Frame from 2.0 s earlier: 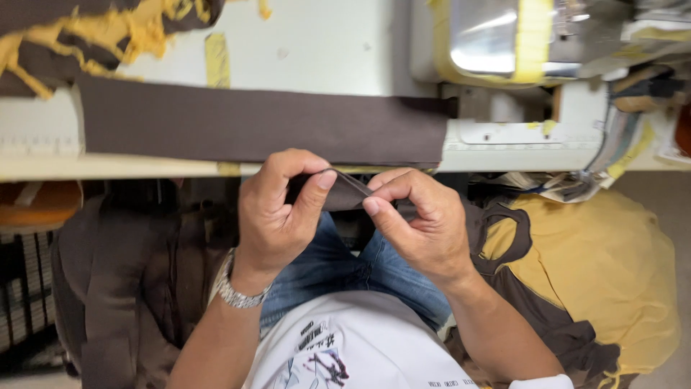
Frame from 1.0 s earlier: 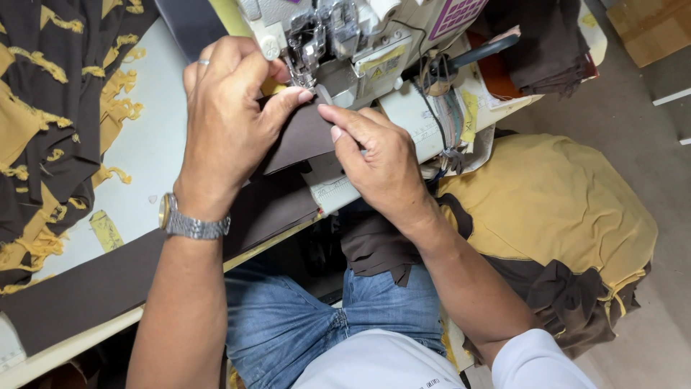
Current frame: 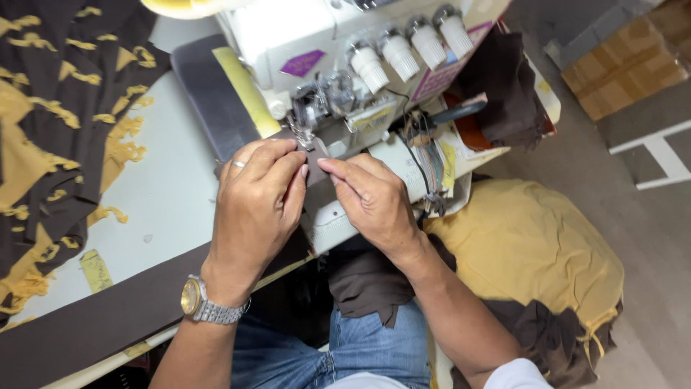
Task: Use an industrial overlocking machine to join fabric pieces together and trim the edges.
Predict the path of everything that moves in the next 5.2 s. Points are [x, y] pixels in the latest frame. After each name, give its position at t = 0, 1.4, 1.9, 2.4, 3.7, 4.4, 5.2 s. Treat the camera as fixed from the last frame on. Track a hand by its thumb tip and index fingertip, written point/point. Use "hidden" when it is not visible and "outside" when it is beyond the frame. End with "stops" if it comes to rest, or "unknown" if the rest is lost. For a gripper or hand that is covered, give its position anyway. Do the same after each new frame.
dark brown fabric strip: [314, 166] [357, 278] [341, 270] stops
dark brown fabric strip: [140, 303] [140, 303] [140, 303] [92, 286] [65, 290] [260, 281] [273, 260]
left hand: [302, 163]/[304, 156] [320, 297]/[315, 278] [177, 261]/[166, 239] [246, 228]/[247, 227] [208, 251]/[168, 226] [245, 261]/[256, 251] [272, 240]/[273, 238]
right hand: [338, 174]/[322, 159] [401, 278]/[407, 263] [311, 233]/[308, 217] [302, 209]/[294, 202] [204, 212]/[218, 228] [284, 234]/[282, 234] [288, 249]/[281, 254]

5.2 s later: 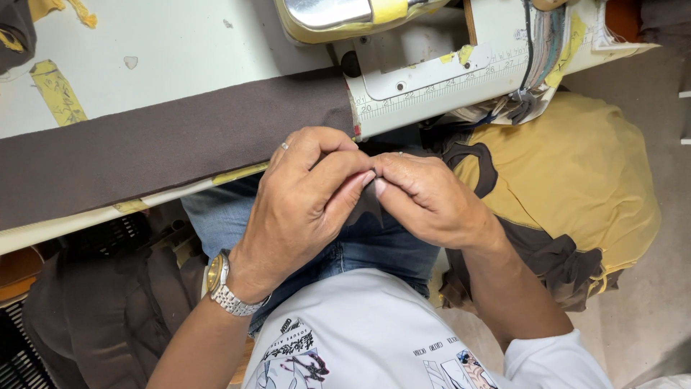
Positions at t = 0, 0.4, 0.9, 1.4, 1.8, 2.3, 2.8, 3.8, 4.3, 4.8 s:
dark brown fabric strip: [369, 203] [366, 204] [358, 175] [388, 28] [388, 18] outside outside [397, 209] stops
dark brown fabric strip: [173, 146] [173, 146] [173, 146] [173, 146] [173, 146] [173, 146] [173, 146] [182, 174] [146, 201] [174, 174]
left hand: [365, 170]/[364, 167] [361, 175]/[355, 166] [339, 150]/[336, 148] outside outside outside outside [341, 142]/[334, 142] [321, 183]/[318, 153] outside
right hand: [374, 181]/[358, 183] [378, 183]/[370, 174] [393, 170]/[386, 167] [439, 47]/[427, 75] [438, 18]/[428, 58] [418, 3]/[436, 69] [432, 128]/[411, 125] [408, 183]/[403, 160] [315, 156]/[363, 178] [402, 121]/[400, 130]

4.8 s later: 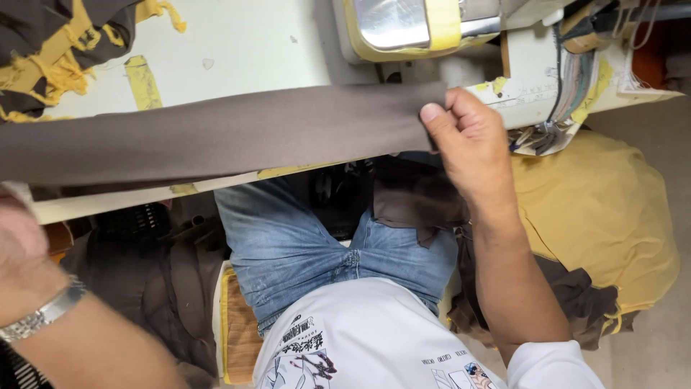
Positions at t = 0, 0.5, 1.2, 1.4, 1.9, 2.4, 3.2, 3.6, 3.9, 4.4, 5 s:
dark brown fabric strip: [221, 135] [401, 193] [396, 196] [409, 190] [437, 120] [440, 40] [437, 184] [436, 230] [416, 215] stops
dark brown fabric strip: hidden [223, 130] [223, 130] [223, 130] [223, 130] [223, 130] [223, 130] [223, 130] [223, 130] [249, 173] [205, 187]
left hand: [35, 146]/[31, 106] [411, 161]/[404, 167] [403, 169]/[386, 160] [399, 163]/[381, 158] [470, 89]/[476, 78] outside unknown
right hand: [434, 108]/[431, 116] [421, 168]/[415, 169] [421, 180]/[397, 163] [433, 219]/[410, 149] [482, 95]/[478, 95] [489, 46]/[480, 31] [488, 80]/[489, 33] [468, 190]/[467, 163] [492, 207]/[504, 190] [440, 176]/[435, 157] [370, 159]/[394, 173]

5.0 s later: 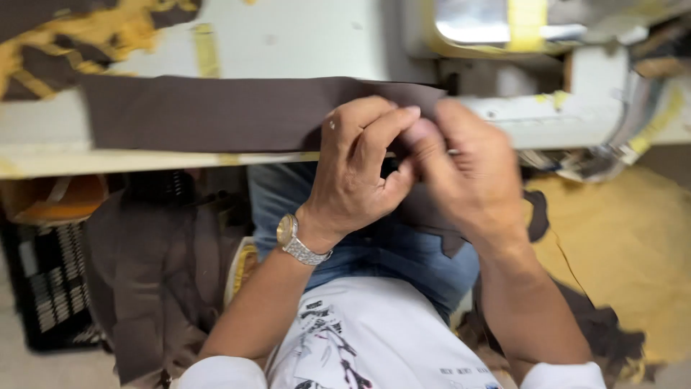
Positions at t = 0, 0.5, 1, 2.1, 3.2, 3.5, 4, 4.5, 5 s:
dark brown fabric strip: [259, 113] [192, 116] [417, 189] [530, 78] [490, 150] [480, 167] [441, 220] stops
dark brown fabric strip: hidden [273, 117] [273, 117] [273, 117] [273, 117] [273, 117] [273, 117] [290, 145] [284, 131]
left hand: [378, 146]/[395, 114] outside [430, 155]/[421, 159] [555, 35]/[540, 32] unknown
right hand: [418, 131]/[439, 151] [476, 106]/[488, 104] [443, 162]/[435, 161] [566, 75]/[582, 52] [549, 83]/[561, 72] [521, 198]/[562, 139] [525, 242]/[536, 227] [462, 181]/[453, 167] [446, 122]/[474, 161]

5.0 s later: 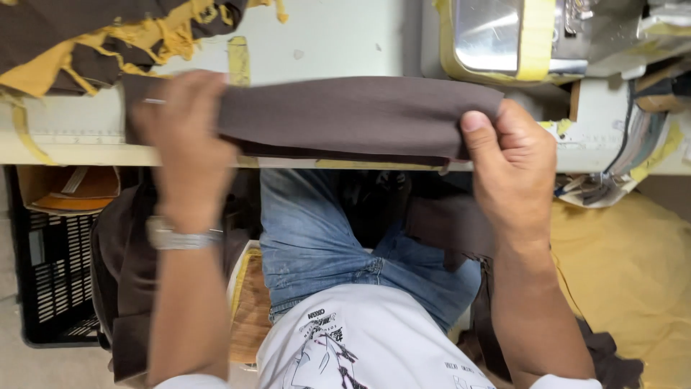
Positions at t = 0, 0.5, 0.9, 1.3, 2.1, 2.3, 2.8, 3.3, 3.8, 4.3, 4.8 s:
dark brown fabric strip: [313, 113] [429, 152] [457, 182] [449, 179] [543, 112] [557, 83] [539, 61] outside [482, 235] [450, 233] [450, 233]
left hand: [214, 144]/[231, 80] [347, 145]/[374, 140] [471, 157]/[458, 160] [464, 150]/[452, 146] [563, 77]/[559, 72] [586, 40]/[576, 27] [573, 1]/outside outside [485, 240]/[492, 210] [456, 166]/[452, 165] [444, 171]/[441, 160]
right hand: [470, 114]/[495, 154] [448, 151]/[457, 153] [464, 163]/[457, 162] [464, 179]/[451, 155] [559, 123]/[557, 112] [579, 99]/[590, 87] [586, 94]/[576, 71] [583, 117]/[593, 73] [530, 214]/[523, 207] [540, 226]/[548, 208] [493, 172]/[485, 159]

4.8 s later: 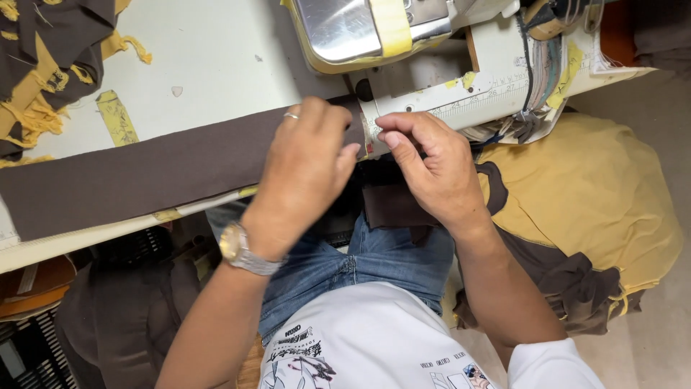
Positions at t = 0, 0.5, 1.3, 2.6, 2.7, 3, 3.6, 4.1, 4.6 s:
dark brown fabric strip: [178, 168] [176, 169] [176, 145] [374, 194] [380, 190] [373, 190] [405, 46] [392, 58] [394, 46]
left hand: [351, 146]/[341, 136] [336, 147]/[340, 155] unknown
right hand: [389, 133]/[380, 122] [377, 134]/[368, 124] [388, 95]/[387, 108] [394, 184]/[371, 162] [403, 194]/[381, 158] [396, 173]/[382, 160] [458, 55]/[464, 33] [451, 57]/[448, 1] [453, 47]/outside

